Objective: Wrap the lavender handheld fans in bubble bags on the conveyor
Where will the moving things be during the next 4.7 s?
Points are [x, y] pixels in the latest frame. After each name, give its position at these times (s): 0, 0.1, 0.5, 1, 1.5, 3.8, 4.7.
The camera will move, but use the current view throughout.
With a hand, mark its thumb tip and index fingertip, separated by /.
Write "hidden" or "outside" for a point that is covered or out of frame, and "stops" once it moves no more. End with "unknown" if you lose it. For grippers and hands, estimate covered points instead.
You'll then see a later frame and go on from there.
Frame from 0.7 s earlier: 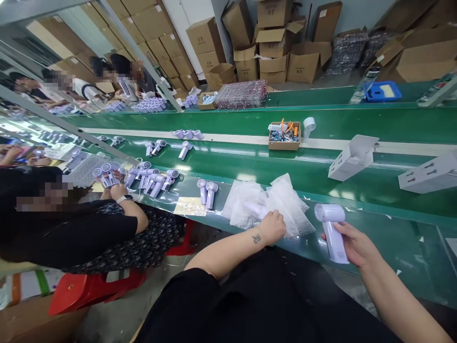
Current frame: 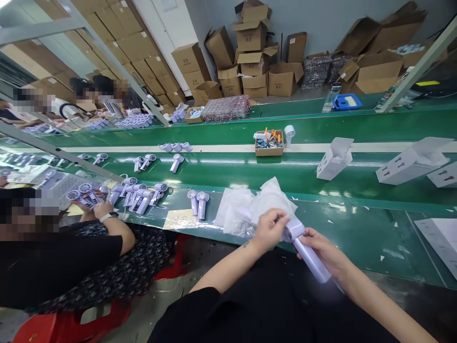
lavender handheld fan: [306, 250] [308, 256] [325, 248] [333, 258] [345, 270] [353, 188] [344, 199]
bubble bag: [277, 208] [291, 209] [306, 215] [313, 215] [329, 223] [349, 186] [344, 199]
white product box: hidden hidden hidden hidden hidden [395, 203] [354, 214]
left hand: [288, 218]/[289, 219] [297, 221]/[298, 222] [303, 221]/[306, 224] [311, 229]/[316, 230] [338, 250]/[338, 251] [333, 173]/[323, 176] [332, 198]/[338, 197]
right hand: [300, 236]/[299, 233] [303, 239]/[302, 233] [329, 246]/[319, 238] [330, 246]/[328, 239] [344, 252]/[348, 250] [362, 218]/[356, 218] [351, 211]/[352, 190]

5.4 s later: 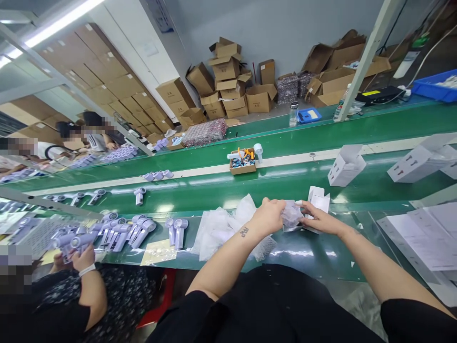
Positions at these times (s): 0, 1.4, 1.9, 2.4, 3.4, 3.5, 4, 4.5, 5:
lavender handheld fan: [180, 231] [180, 231] [180, 231] [179, 231] [263, 264] [264, 258] [277, 267] [266, 263] [269, 258]
bubble bag: hidden hidden hidden hidden [246, 225] [246, 226] [250, 236] [248, 211] [256, 212]
white product box: [303, 219] [285, 211] [290, 173] stops
left hand: [277, 217]/[284, 213] [290, 228]/[289, 223] [193, 233]/[196, 235] [185, 238]/[180, 242] [253, 232]/[252, 236] [251, 232]/[251, 235] [255, 222]/[257, 224] [258, 228]/[261, 229] [255, 234]/[260, 232]
right hand: [301, 219]/[295, 202] [289, 224]/[289, 206] unknown

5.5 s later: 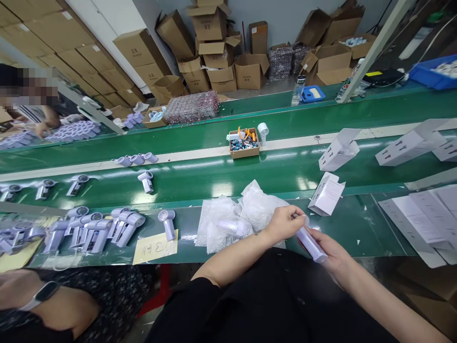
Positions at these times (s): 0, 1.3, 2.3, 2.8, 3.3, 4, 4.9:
lavender handheld fan: [309, 240] [305, 204] [326, 216] hidden hidden hidden hidden
lavender handheld fan: hidden [194, 219] [194, 219] [194, 219] [193, 215] [323, 229] [312, 246]
bubble bag: [297, 221] [299, 207] [321, 214] hidden hidden hidden hidden
bubble bag: hidden hidden hidden hidden hidden [276, 233] [276, 222]
white product box: [326, 194] hidden [320, 208] [320, 179] [319, 156] stops
left hand: [304, 221]/[305, 221] [288, 200]/[283, 203] [324, 228]/[321, 219] [225, 217]/[227, 217] [196, 221]/[193, 223] [281, 258]/[285, 251] [268, 217]/[267, 214]

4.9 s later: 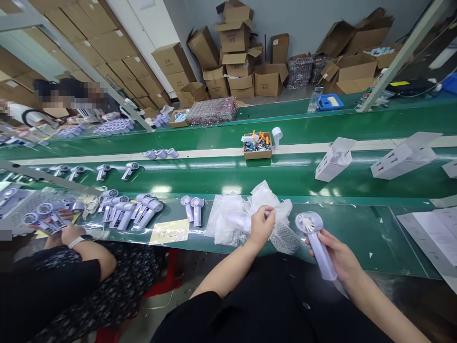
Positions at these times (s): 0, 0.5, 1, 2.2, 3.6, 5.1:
lavender handheld fan: [316, 244] [320, 249] [325, 253] [317, 248] [368, 220] [328, 199]
bubble bag: [282, 219] [291, 235] [296, 220] [302, 203] [368, 219] [326, 197]
left hand: [275, 213]/[274, 211] [294, 228]/[296, 224] [288, 210]/[283, 214] [298, 229]/[299, 231] [358, 216]/[356, 201] [319, 189]/[312, 184]
right hand: [317, 236]/[312, 229] [320, 240]/[311, 232] [327, 247]/[317, 234] [313, 235]/[318, 227] [402, 223]/[397, 229] [338, 225]/[343, 213]

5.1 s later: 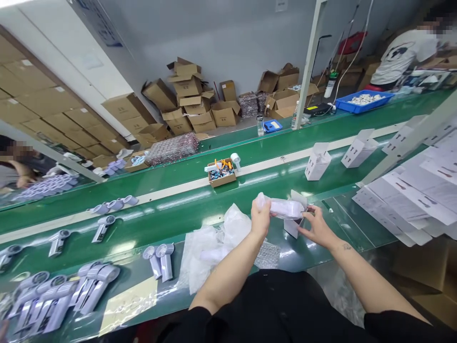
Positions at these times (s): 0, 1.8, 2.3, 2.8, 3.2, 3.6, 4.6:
lavender handheld fan: [166, 260] [165, 262] [246, 231] [300, 240] [282, 259] [280, 261] [305, 257]
bubble bag: [268, 255] [268, 255] [268, 255] [271, 251] [259, 253] [256, 240] [297, 250]
white product box: [295, 217] [295, 168] stops
left hand: [271, 202]/[267, 198] [173, 270]/[167, 274] [246, 249]/[248, 250] [273, 260]/[274, 264] [270, 250]/[271, 250] [254, 247]/[259, 243] [299, 240]/[303, 240]

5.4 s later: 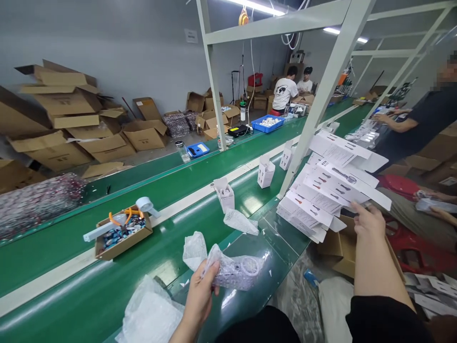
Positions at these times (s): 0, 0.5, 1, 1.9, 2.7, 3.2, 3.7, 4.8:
lavender handheld fan: [234, 272] [193, 296] [184, 302] [212, 291] hidden hidden hidden hidden
lavender handheld fan: outside outside outside outside outside outside outside [235, 286]
bubble bag: [232, 271] [187, 299] [173, 312] [207, 296] hidden hidden hidden hidden
bubble bag: [241, 222] [241, 222] [241, 222] [241, 222] [241, 222] hidden hidden [223, 262]
bubble bag: [194, 251] [194, 251] [194, 251] [194, 251] [200, 263] [155, 334] [146, 340] [146, 340]
white product box: [350, 191] [278, 218] [217, 300] [218, 299] [203, 209] [202, 215] stops
left hand: [219, 264]/[220, 263] [168, 290]/[170, 288] [154, 307]/[160, 304] [213, 296]/[204, 290] [188, 280]/[183, 271] outside outside [220, 299]/[211, 296]
right hand: [353, 197]/[363, 201] [278, 229]/[285, 226] [218, 316]/[216, 286] [216, 314]/[217, 286] [206, 220]/[208, 202] unknown

